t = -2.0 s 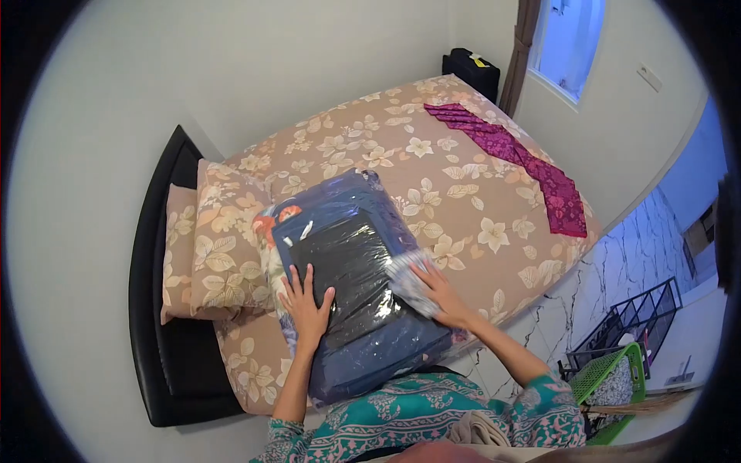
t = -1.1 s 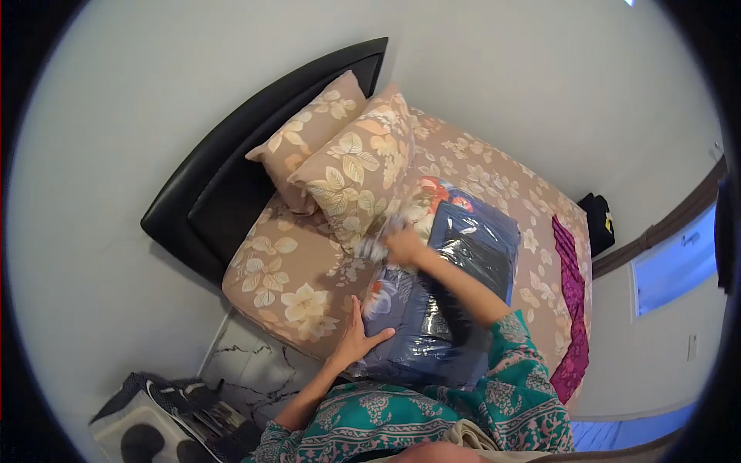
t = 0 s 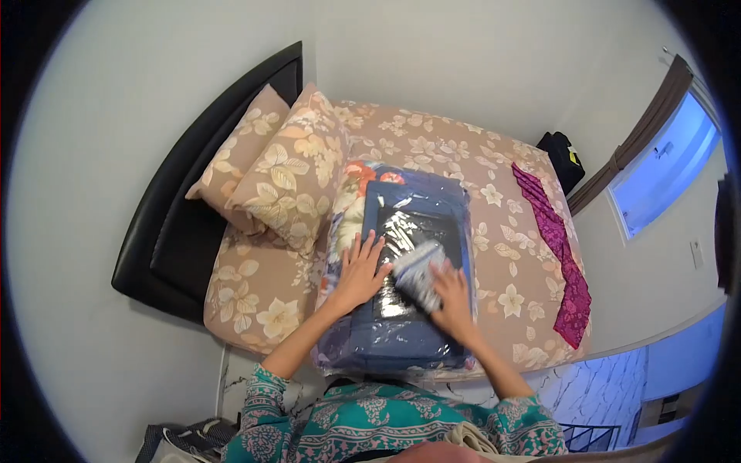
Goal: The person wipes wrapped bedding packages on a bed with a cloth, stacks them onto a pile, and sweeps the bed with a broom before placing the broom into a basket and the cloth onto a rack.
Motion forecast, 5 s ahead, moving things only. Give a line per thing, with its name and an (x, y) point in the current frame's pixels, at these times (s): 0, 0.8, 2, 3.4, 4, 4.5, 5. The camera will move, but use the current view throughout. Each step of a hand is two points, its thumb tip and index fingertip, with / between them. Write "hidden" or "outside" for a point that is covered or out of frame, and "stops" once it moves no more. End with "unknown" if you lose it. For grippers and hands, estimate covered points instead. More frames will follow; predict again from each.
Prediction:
checkered cloth: (419, 273) (460, 233) (444, 224) (365, 370) (414, 336) (433, 260) (393, 156)
left hand: (388, 264)/(379, 237) (402, 255)/(385, 220) (392, 250)/(384, 222) unknown
right hand: (435, 305)/(429, 283) (461, 245)/(466, 226) (442, 260)/(440, 231) (355, 364)/(380, 363) (396, 355)/(419, 335) (429, 284)/(437, 250) (394, 159)/(399, 159)

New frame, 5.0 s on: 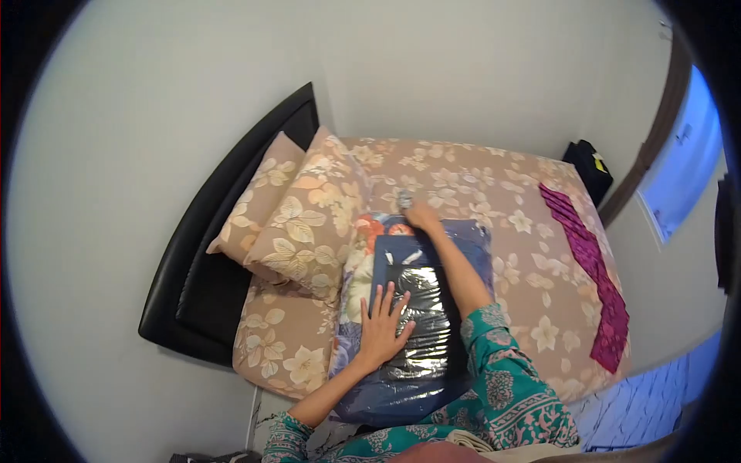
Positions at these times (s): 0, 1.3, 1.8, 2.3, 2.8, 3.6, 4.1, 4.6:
checkered cloth: (405, 203) (435, 239) (355, 251) (373, 257) (455, 260) (468, 276) (481, 252) (468, 326)
right hand: (406, 206)/(412, 204) (435, 254)/(436, 231) (356, 279)/(348, 258) (375, 303)/(360, 282) (448, 305)/(444, 279) (484, 297)/(487, 284) (496, 260)/(490, 257) (495, 334)/(494, 322)

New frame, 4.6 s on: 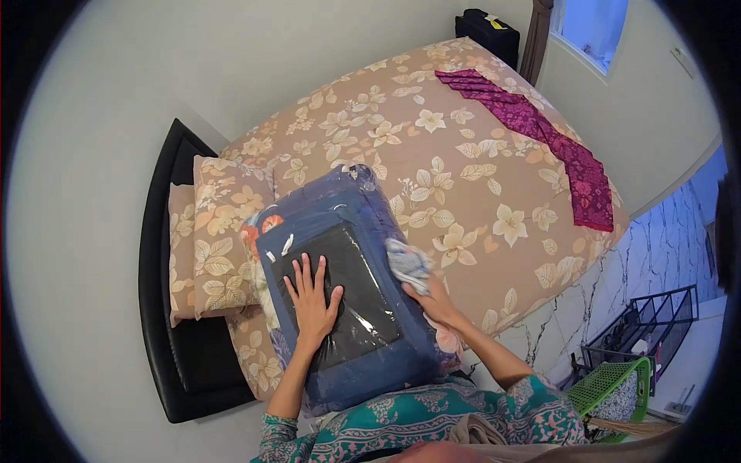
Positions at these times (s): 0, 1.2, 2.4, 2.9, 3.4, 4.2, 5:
checkered cloth: (408, 264) hidden (432, 265) stops
dark blue wrapped bedding package: (345, 292) (346, 298) outside outside outside outside outside
left hand: (340, 287)/(321, 258) (259, 300)/(281, 293) (378, 416)/(415, 409) outside outside outside outside
right hand: (407, 283)/(408, 265) (411, 256)/(404, 260) outside unknown

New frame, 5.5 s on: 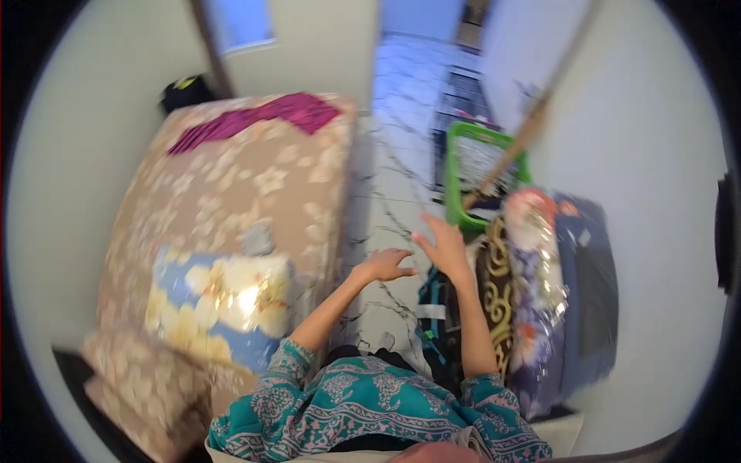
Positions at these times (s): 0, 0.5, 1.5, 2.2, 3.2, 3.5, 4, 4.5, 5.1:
checkered cloth: (256, 238) (256, 238) (255, 237) (240, 316) (243, 368) (180, 355) (160, 261) (183, 305) (220, 259)
left hand: (416, 274)/(410, 253) (250, 334)/(223, 334) (220, 292)/(201, 304) (218, 349)/(212, 364) (214, 388)/(213, 398) (196, 363)/(190, 375) (198, 307)/(181, 320) (204, 307)/(183, 331) unknown
right hand: (416, 238)/(425, 214) (288, 254)/(287, 245) (252, 242)/(245, 230) (259, 311)/(240, 326) (260, 365)/(248, 375) (195, 357)/(182, 360) (159, 267)/(155, 259) (195, 312)/(176, 307) (225, 265)/(211, 249)

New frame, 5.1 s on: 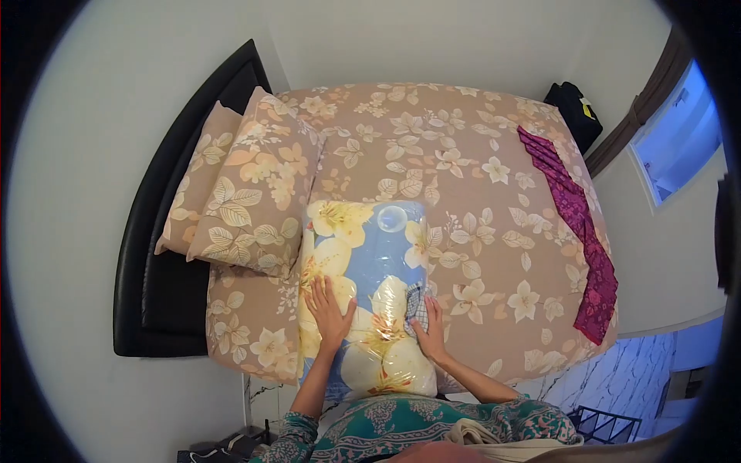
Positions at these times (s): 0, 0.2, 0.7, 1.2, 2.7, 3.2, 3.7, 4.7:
checkered cloth: (416, 307) (411, 268) (384, 375) (327, 387) (298, 301) (354, 201) (375, 320) (417, 225)
right hand: (410, 315)/(426, 289) (405, 272)/(421, 249) (386, 387)/(367, 371) (330, 397)/(309, 383) (297, 304)/(292, 291) (351, 204)/(357, 189) (367, 336)/(369, 307) (410, 239)/(423, 220)

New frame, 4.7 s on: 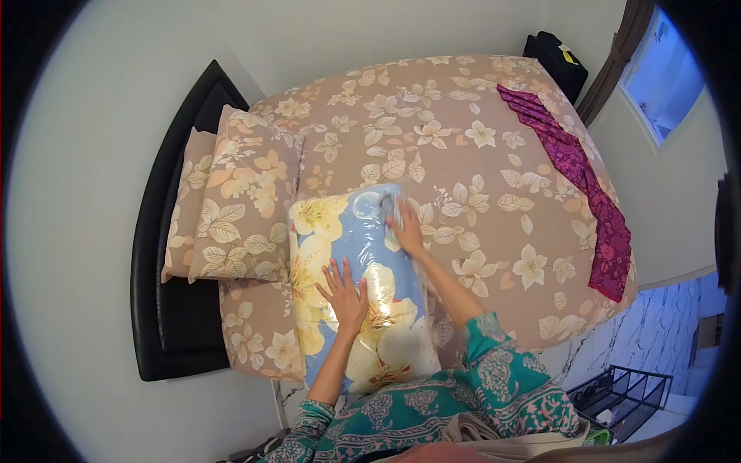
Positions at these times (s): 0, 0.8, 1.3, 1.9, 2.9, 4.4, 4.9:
checkered cloth: (393, 208) (356, 335) (299, 358) (387, 294) (292, 216) (428, 280) (401, 297)
light blue floral wrapped bedding package: (361, 289) (361, 289) (361, 289) (361, 289) (361, 289) (365, 288) (391, 267)
left hand: (363, 279)/(344, 260) (316, 335)/(301, 322) (297, 405)/(289, 397) (309, 375)/(298, 367) (330, 292)/(306, 276) (308, 310)/(298, 307) (364, 313)/(390, 310)
right hand: (388, 223)/(399, 201) (356, 352)/(341, 331) (303, 371)/(289, 353) (393, 310)/(378, 291) (291, 230)/(288, 213) (425, 289)/(414, 289) (401, 323)/(397, 278)

